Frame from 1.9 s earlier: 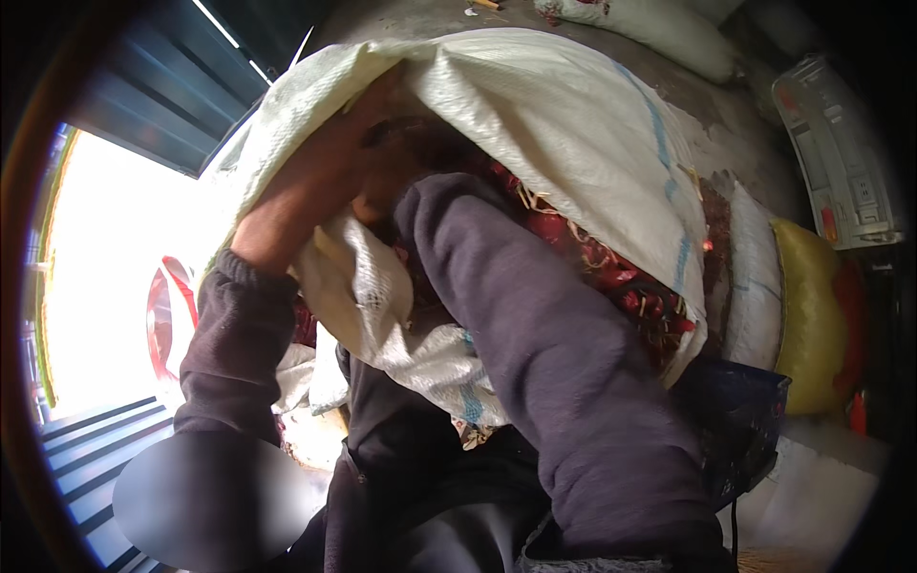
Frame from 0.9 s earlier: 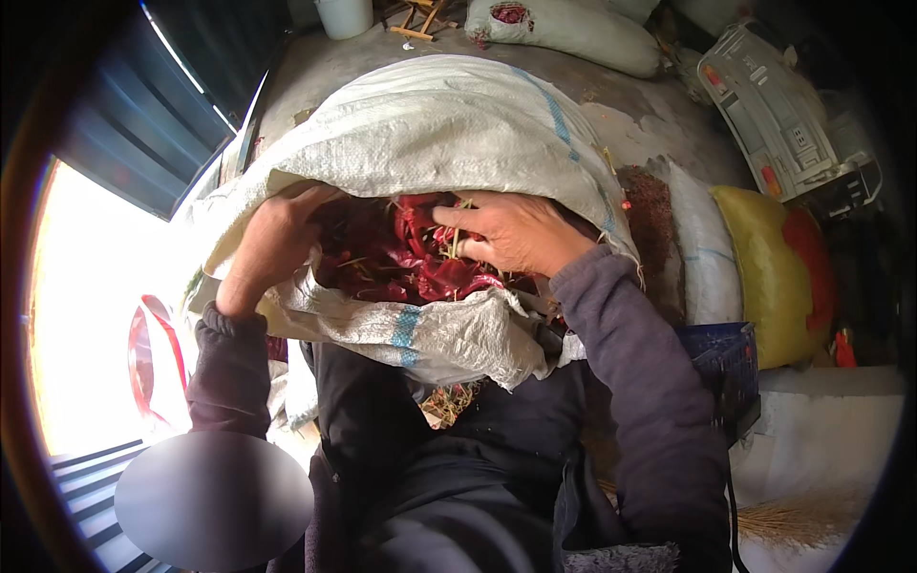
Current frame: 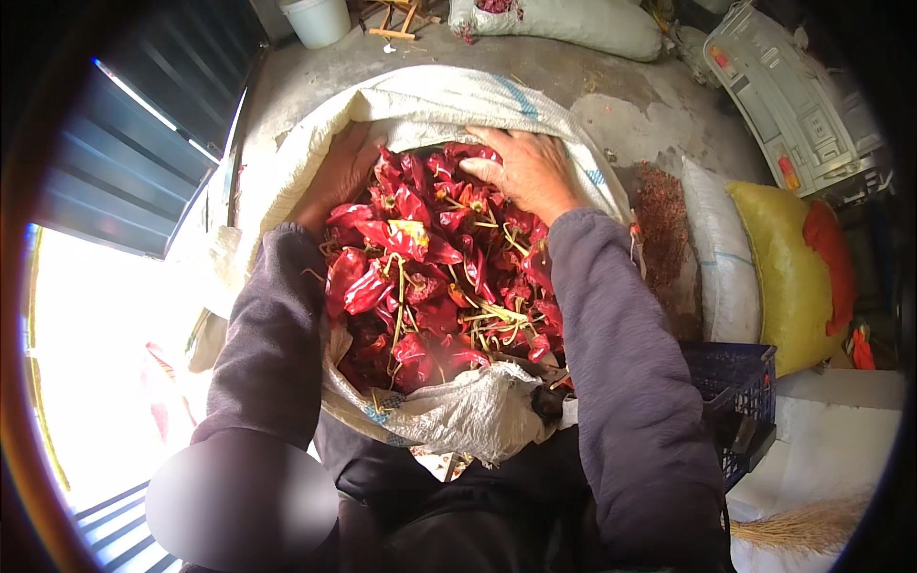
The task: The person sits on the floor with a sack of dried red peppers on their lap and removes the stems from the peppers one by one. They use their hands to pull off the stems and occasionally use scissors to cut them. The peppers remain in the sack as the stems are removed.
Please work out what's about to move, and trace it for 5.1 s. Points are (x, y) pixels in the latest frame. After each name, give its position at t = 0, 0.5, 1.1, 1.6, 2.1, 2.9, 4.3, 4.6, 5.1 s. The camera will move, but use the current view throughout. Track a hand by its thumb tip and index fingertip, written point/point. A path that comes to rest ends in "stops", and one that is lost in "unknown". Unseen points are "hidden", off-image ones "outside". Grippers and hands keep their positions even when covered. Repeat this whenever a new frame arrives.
small bunch of dried red peppers: hidden (402, 235) (305, 302) (247, 382) (323, 415) (375, 491) (428, 493) (395, 483) (397, 472)
left hand: (383, 138)/(378, 114) (388, 255)/(402, 212) (305, 309)/(297, 308) (232, 401)/(221, 363) (337, 420)/(321, 407) (395, 498)/(386, 480) (438, 492)/(434, 483) (405, 479)/(412, 473) (375, 379)/(358, 363)
right hand: (462, 165)/(470, 124) (476, 203)/(489, 169) (451, 418)/(458, 409) (422, 443)/(427, 432) (407, 489)/(407, 483) (421, 488)/(408, 485) (444, 494)/(472, 504) (553, 466)/(533, 484) (438, 500)/(435, 485)

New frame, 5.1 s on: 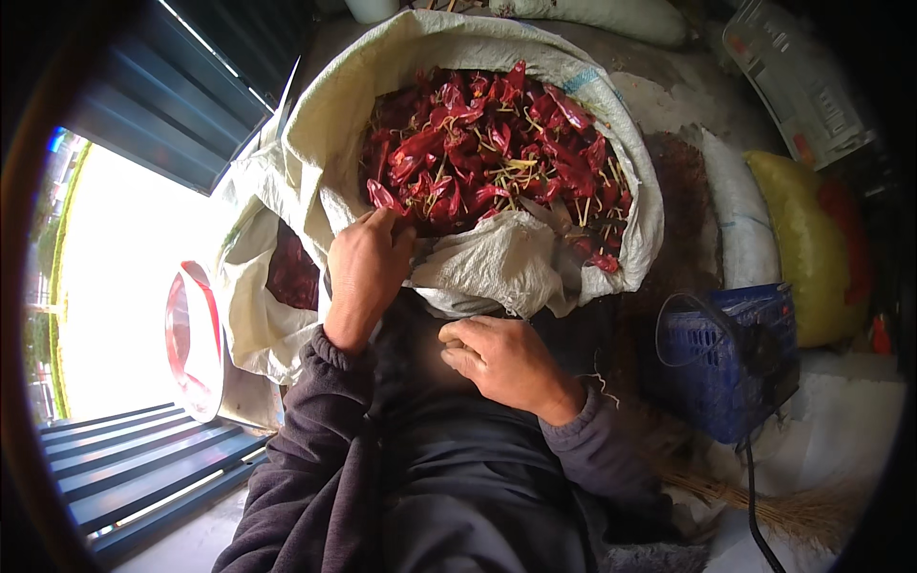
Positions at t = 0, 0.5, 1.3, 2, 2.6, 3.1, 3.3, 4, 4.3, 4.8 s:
black-handled metal scissors: (559, 229) (559, 229) (559, 229) (559, 229) (559, 229) (564, 228) (564, 231) (575, 244) (571, 264) (509, 299)
small bunch of dried red peppers: (414, 300) (419, 277) (445, 329) (437, 327) (431, 326) (414, 308) (416, 302) (443, 291) (453, 288) (443, 272)
left hand: (408, 230)/(394, 217) (418, 280)/(418, 279) (431, 346)/(434, 305) (466, 353)/(465, 329) (453, 331)/(450, 319) (428, 314)/(430, 299) (427, 308)/(429, 292) (483, 371)/(496, 355) (459, 297)/(468, 282) (449, 273)/(448, 268)
right hand: (450, 356)/(449, 337) (439, 293)/(454, 310) (451, 345)/(466, 352) (468, 334)/(486, 338) (548, 282)/(536, 308) (565, 271)/(584, 244) (574, 271)/(589, 238) (585, 285)/(589, 224) (585, 293)/(533, 252) (475, 369)/(515, 277)

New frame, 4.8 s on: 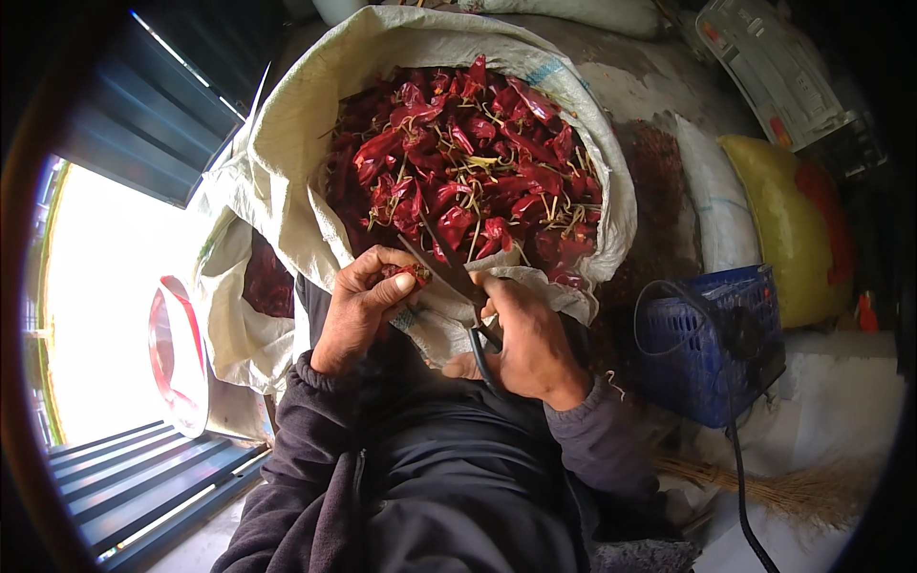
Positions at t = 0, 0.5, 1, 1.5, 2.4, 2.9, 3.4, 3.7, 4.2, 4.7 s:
black-handled metal scissors: (471, 298) (463, 323) (460, 331) (464, 337) (480, 346) (478, 337) (575, 284) (475, 335) (465, 345) (481, 340)
small bunch of dried red peppers: (405, 274) (399, 285) (402, 296) (406, 310) (392, 296) (401, 292) (404, 294) (402, 293) (403, 308) (362, 313)
left hand: (411, 275)/(411, 269) (409, 289)/(405, 281) (408, 298)/(400, 293) (408, 303)/(406, 298) (396, 292)/(398, 289) (403, 280)/(403, 284) (407, 294)/(412, 296) (403, 288)/(404, 281) (407, 310)/(409, 304) (362, 314)/(365, 298)
right hand: (442, 371)/(478, 274) (443, 389)/(467, 294) (440, 379)/(469, 304) (435, 366)/(460, 336) (469, 380)/(498, 328) (472, 365)/(495, 317) (515, 318)/(548, 276) (449, 391)/(487, 303) (441, 401)/(473, 320) (454, 370)/(475, 342)

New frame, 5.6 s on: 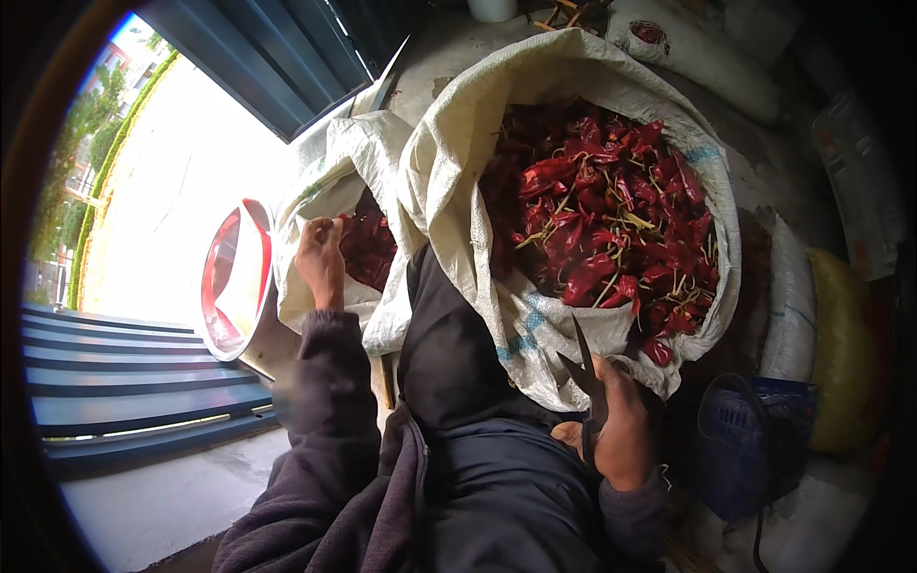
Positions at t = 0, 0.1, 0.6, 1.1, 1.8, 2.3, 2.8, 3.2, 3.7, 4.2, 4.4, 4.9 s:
black-handled metal scissors: (593, 390) (595, 390) (594, 395) (591, 397) (587, 394) (581, 414) (585, 405) (590, 366) (579, 380) (597, 399) (605, 395) (590, 383)
small bunch of dried red peppers: (338, 226) (337, 223) (345, 238) (332, 235) (318, 248) hidden hidden hidden hidden hidden hidden hidden
handful of dried red peppers: hidden hidden hidden hidden hidden hidden (536, 173) (528, 229) (547, 320) (572, 323) (578, 321) (544, 293)
left hand: (338, 223)/(334, 223) (326, 223)/(325, 219) (335, 231)/(334, 225) (318, 237)/(318, 227) (287, 227)/(301, 220) (386, 208)/(390, 196) (530, 169)/(527, 154) (511, 239)/(510, 215) (561, 342)/(560, 302) (586, 347)/(572, 337) (586, 338)/(580, 332) (546, 302)/(545, 284)
right hand: (547, 432)/(599, 358) (549, 432)/(601, 361) (550, 432)/(598, 365) (550, 430)/(596, 366) (547, 427)/(591, 365) (548, 450)/(575, 384) (551, 451)/(581, 388) (556, 400)/(591, 350) (552, 394)/(590, 386) (559, 411)/(584, 390) (579, 421)/(580, 392) (548, 422)/(599, 367)

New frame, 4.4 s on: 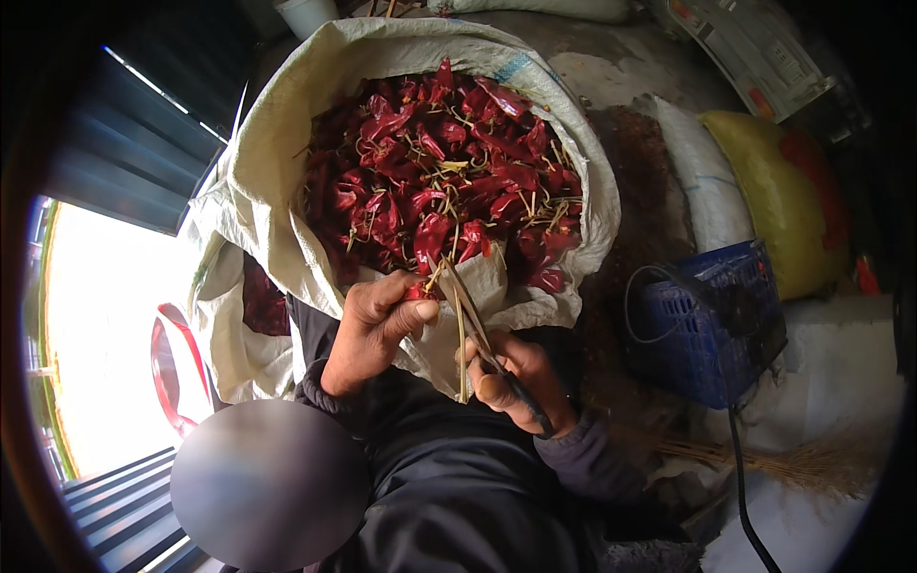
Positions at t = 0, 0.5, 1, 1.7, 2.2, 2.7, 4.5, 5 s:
black-handled metal scissors: (484, 351) (472, 344) (474, 350) (530, 290) hidden hidden hidden (490, 323)
handful of dried red peppers: (420, 292) (389, 279) (411, 286) (343, 281) (286, 239) (367, 301) (390, 298) (394, 306)
left hand: (432, 305)/(432, 300) (395, 286)/(386, 271) (415, 301)/(410, 276) (368, 270)/(359, 263) (312, 220)/(320, 231) (404, 296)/(400, 281) (402, 296)/(407, 281) (427, 241)/(415, 231)
right hand: (461, 389)/(461, 357) (447, 398)/(476, 324) (448, 376)/(465, 364) (510, 319)/(542, 276) (489, 309)/(495, 283) (423, 300)/(420, 284) (480, 286)/(476, 309) (445, 342)/(451, 331)

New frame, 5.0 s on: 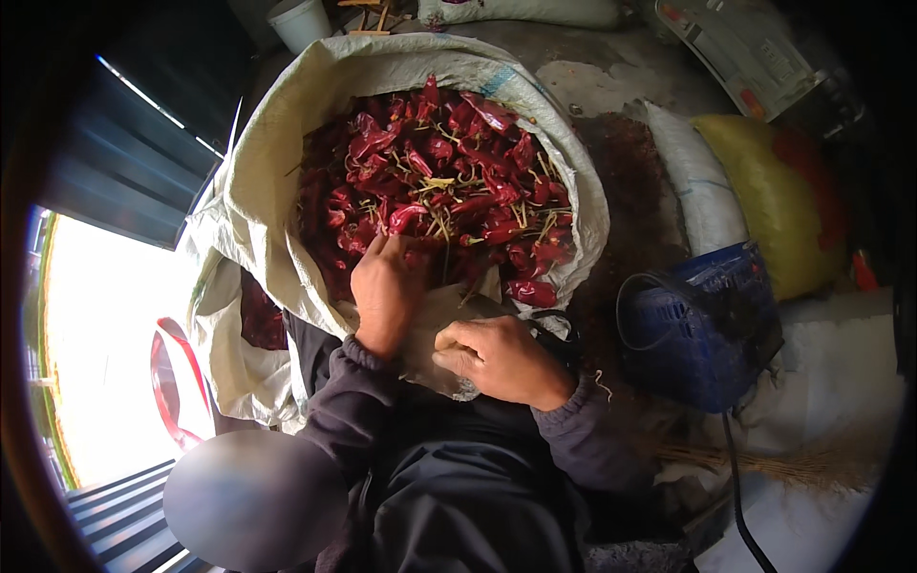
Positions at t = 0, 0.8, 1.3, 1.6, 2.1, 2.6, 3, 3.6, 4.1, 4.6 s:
handful of dried red peppers: (390, 319) (398, 331) (410, 341) (399, 345) (377, 359) (340, 294) (359, 146) (366, 205) (351, 181) (292, 167)
left hand: (422, 255)/(411, 245) (435, 332)/(427, 293) (433, 325)/(432, 312) (417, 335)/(419, 324) (379, 351)/(382, 342) (363, 269)/(367, 264) (398, 126)/(393, 116) (379, 212)/(380, 190) (391, 184)/(390, 176) (318, 152)/(314, 152)
right hand: (440, 354)/(445, 344) (436, 309)/(461, 320) (438, 300)/(466, 315) (440, 291)/(441, 324) (447, 295)/(455, 296) (422, 204)/(430, 191) (408, 139)/(405, 126) (374, 199)/(404, 190) (408, 134)/(410, 170) (384, 167)/(389, 154)

